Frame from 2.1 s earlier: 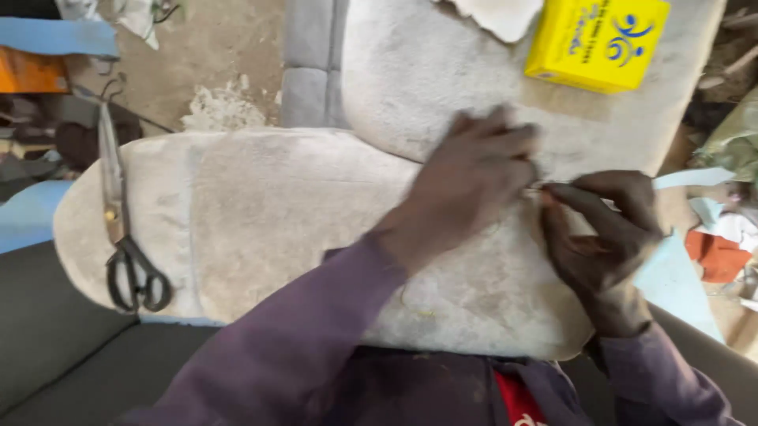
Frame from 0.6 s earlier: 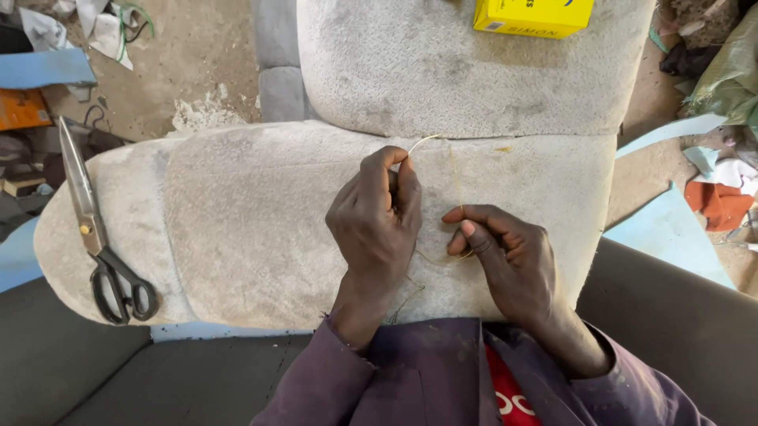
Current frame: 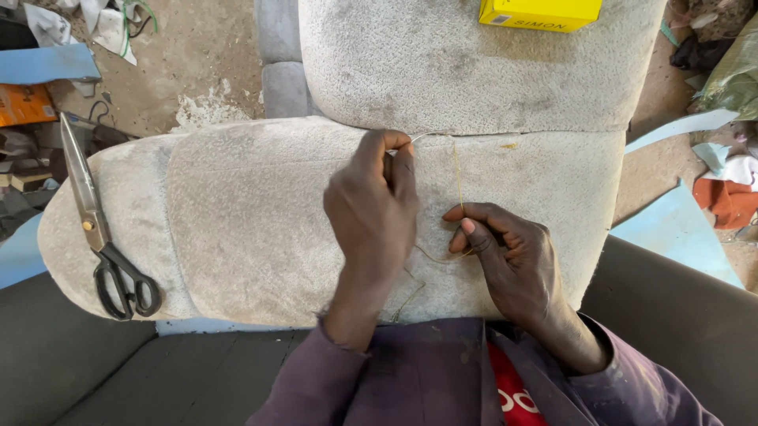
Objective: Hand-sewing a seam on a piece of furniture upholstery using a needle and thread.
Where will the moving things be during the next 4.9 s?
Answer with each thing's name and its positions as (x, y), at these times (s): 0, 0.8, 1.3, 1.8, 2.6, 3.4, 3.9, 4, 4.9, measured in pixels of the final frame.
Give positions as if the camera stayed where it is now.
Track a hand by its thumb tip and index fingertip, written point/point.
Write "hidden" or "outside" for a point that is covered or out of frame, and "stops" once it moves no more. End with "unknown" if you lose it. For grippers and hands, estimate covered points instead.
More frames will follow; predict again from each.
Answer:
curved metal needle: (422, 136) (455, 136) (467, 139) (448, 155) (412, 185) (434, 137) (427, 142) (429, 144) (465, 145)
yellowish sewing thread: (461, 219) (421, 226) (414, 238) (460, 164) (461, 274) (461, 233) stops
left hand: (398, 148)/(405, 144) (413, 140)/(402, 153) (457, 135)/(445, 114) (467, 216)/(494, 204) (390, 200)/(399, 191) (408, 151)/(413, 166) (406, 158)/(416, 157) (408, 154)/(418, 155) (431, 164)/(437, 147)
right hand: (467, 216)/(448, 216) (482, 251)/(480, 242) (482, 159)/(521, 189) (524, 223)/(491, 250) (477, 229)/(460, 226) (465, 234)/(448, 234) (461, 232)/(446, 234) (457, 234)/(444, 236) (591, 288)/(582, 279)

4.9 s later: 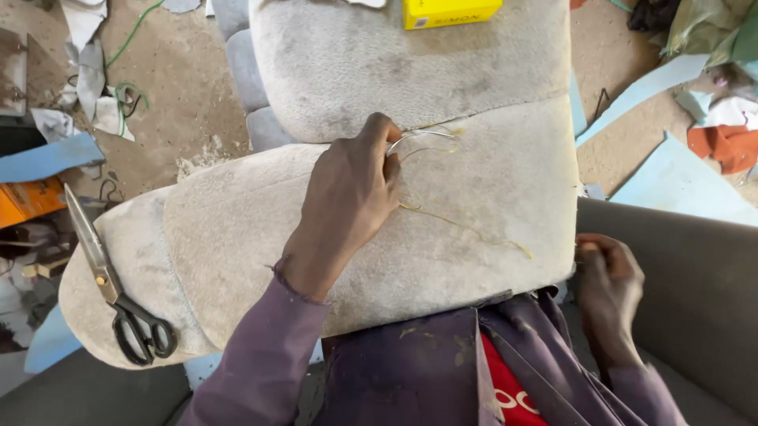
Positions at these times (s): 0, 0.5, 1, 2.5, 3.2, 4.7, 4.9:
curved metal needle: (417, 133) (418, 128) (424, 122) (425, 130) (417, 130) hidden (475, 116)
yellowish sewing thread: (432, 213) (431, 209) (428, 206) (400, 203) (396, 198) (452, 217) (456, 219)
left hand: (392, 157)/(392, 140) (389, 157)/(393, 136) (390, 150)/(398, 140) (378, 136)/(367, 150) (395, 132)/(373, 149) (476, 109)/(462, 109) (473, 110)/(468, 113)
right hand: (586, 247)/(577, 241) (547, 264)/(543, 253) (536, 268)/(538, 252) (459, 146)/(471, 132) (396, 254)/(396, 254) (478, 99)/(488, 102) (474, 100)/(490, 108)

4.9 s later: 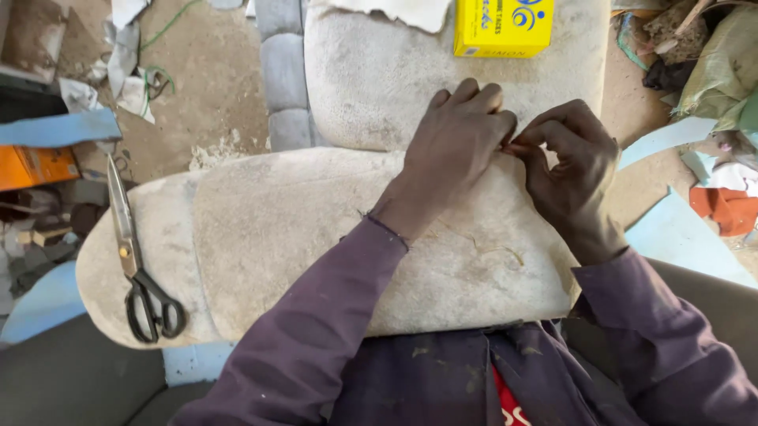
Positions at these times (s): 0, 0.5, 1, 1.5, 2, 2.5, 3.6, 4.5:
curved metal needle: (505, 147) (455, 213) (379, 226) (429, 149) (426, 148) (422, 146) (462, 135) (469, 138)
yellowish sewing thread: (474, 240) (446, 181) (456, 253) (448, 246) (447, 247) (442, 237) (421, 238) (430, 240)
left hand: (501, 141)/(496, 143) (472, 221)/(486, 231) (376, 235)/(392, 215) (408, 165)/(411, 164) (402, 170)/(408, 168) (396, 156)/(400, 162) (418, 146)/(423, 155) (471, 133)/(458, 141)
right hand: (506, 131)/(520, 142) (483, 218)/(451, 228) (488, 198)/(470, 197) (465, 210)/(447, 214) (463, 210)/(445, 216) (457, 212)/(441, 217) (464, 152)/(476, 140) (464, 135)/(479, 137)

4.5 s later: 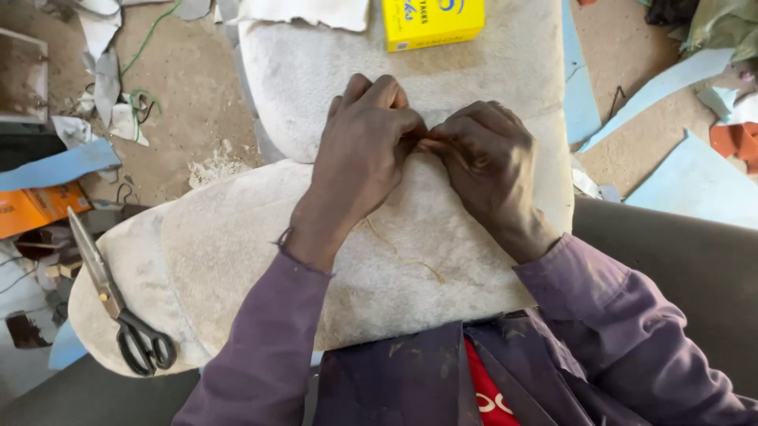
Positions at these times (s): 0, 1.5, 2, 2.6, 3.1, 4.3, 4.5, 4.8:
curved metal needle: (424, 138) (394, 238) (376, 279) (382, 192) (393, 152) (391, 164) (398, 156) (416, 162)
yellowish sewing thread: (397, 251) (408, 197) (441, 278) (460, 175) (433, 186) (416, 203) (424, 197) (415, 230)
left hand: (426, 132)/(415, 141) (411, 258)/(426, 263) (391, 319)/(412, 324) (407, 206)/(416, 196) (374, 182)/(373, 174) (375, 176)/(383, 175) (385, 164)/(390, 165) (406, 162)/(403, 168)
right hand: (418, 136)/(434, 135) (440, 239)/(412, 233) (465, 164)/(455, 181) (505, 118)/(475, 148) (470, 224)/(438, 239) (408, 256)/(403, 260) (401, 253)/(396, 249) (406, 326)/(392, 272)

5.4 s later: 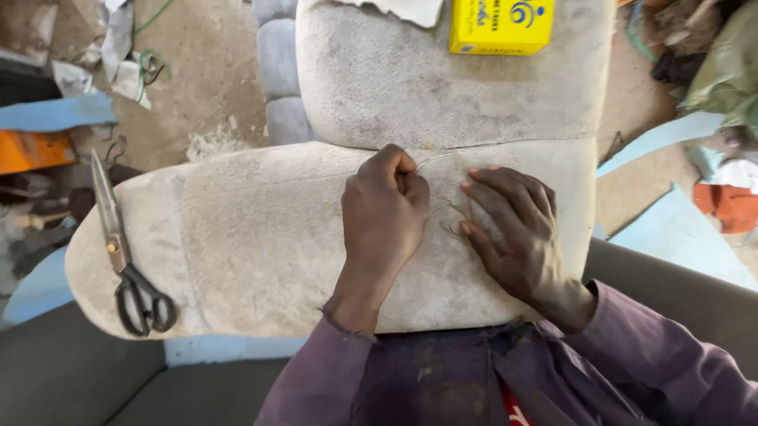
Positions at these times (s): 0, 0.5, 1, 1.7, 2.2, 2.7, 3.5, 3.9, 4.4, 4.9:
curved metal needle: (429, 160) (451, 146) (438, 155) (468, 154) (484, 142) (526, 119) (409, 247) (406, 182) (435, 144) (432, 132)
yellowish sewing thread: (448, 211) (454, 203) (462, 235) (433, 238) (467, 224) (463, 215) (455, 200) (438, 251) (462, 243) (446, 237)
left hand: (408, 177)/(415, 182) (435, 160)/(442, 153) (419, 189)/(417, 172) (425, 165)/(414, 158) (461, 149)/(466, 129) (506, 127)/(512, 123) (437, 249)/(462, 255) (384, 206)/(393, 192) (410, 169)/(417, 166) (407, 149)/(413, 151)
right hand: (464, 220)/(467, 186) (455, 223)/(448, 190) (471, 242)/(468, 207) (491, 190)/(525, 139) (490, 134)/(494, 136) (531, 117)/(540, 116) (481, 199)/(447, 189) (500, 198)/(477, 198) (487, 217)/(469, 215) (485, 211)/(467, 209)

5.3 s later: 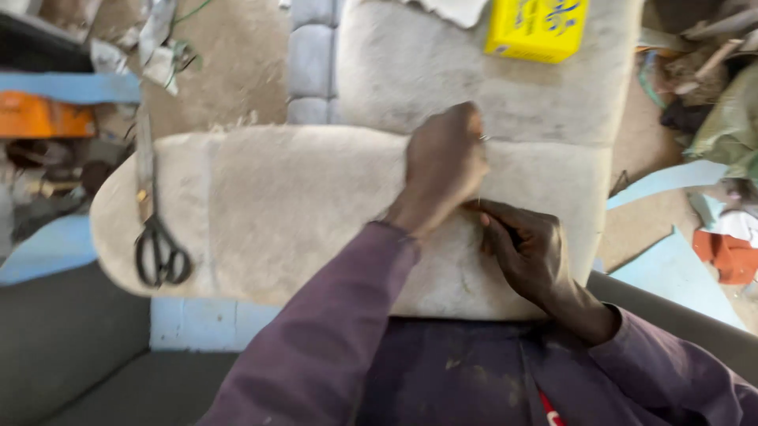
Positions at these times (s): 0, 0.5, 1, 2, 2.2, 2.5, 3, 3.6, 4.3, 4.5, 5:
curved metal needle: (486, 138) (481, 141) (499, 146) (413, 197) (389, 211) (360, 229) (471, 137) (470, 131) (477, 129) (474, 129) (452, 151)
yellowish sewing thread: (474, 207) (451, 245) (453, 215) (450, 173) (463, 155) (465, 204) (460, 216) (478, 216) (484, 215) (482, 216) (471, 220)
left hand: (470, 144)/(474, 140) (425, 156)/(438, 149) (458, 135)/(455, 144) (576, 139)/(586, 133) (515, 188)/(527, 172) (391, 238)/(415, 243) (433, 154)/(438, 158) (440, 148)/(454, 147) (445, 144)/(462, 138) (446, 150)/(463, 141) (434, 165)/(441, 169)
right hand: (481, 218)/(470, 202) (518, 202)/(559, 165) (514, 192)/(520, 147) (614, 155)/(601, 161) (572, 204)/(552, 203) (488, 204)/(455, 180) (506, 206)/(487, 215) (501, 210)/(481, 221) (499, 210)/(482, 219) (498, 209)/(482, 218) (489, 214)/(478, 222)

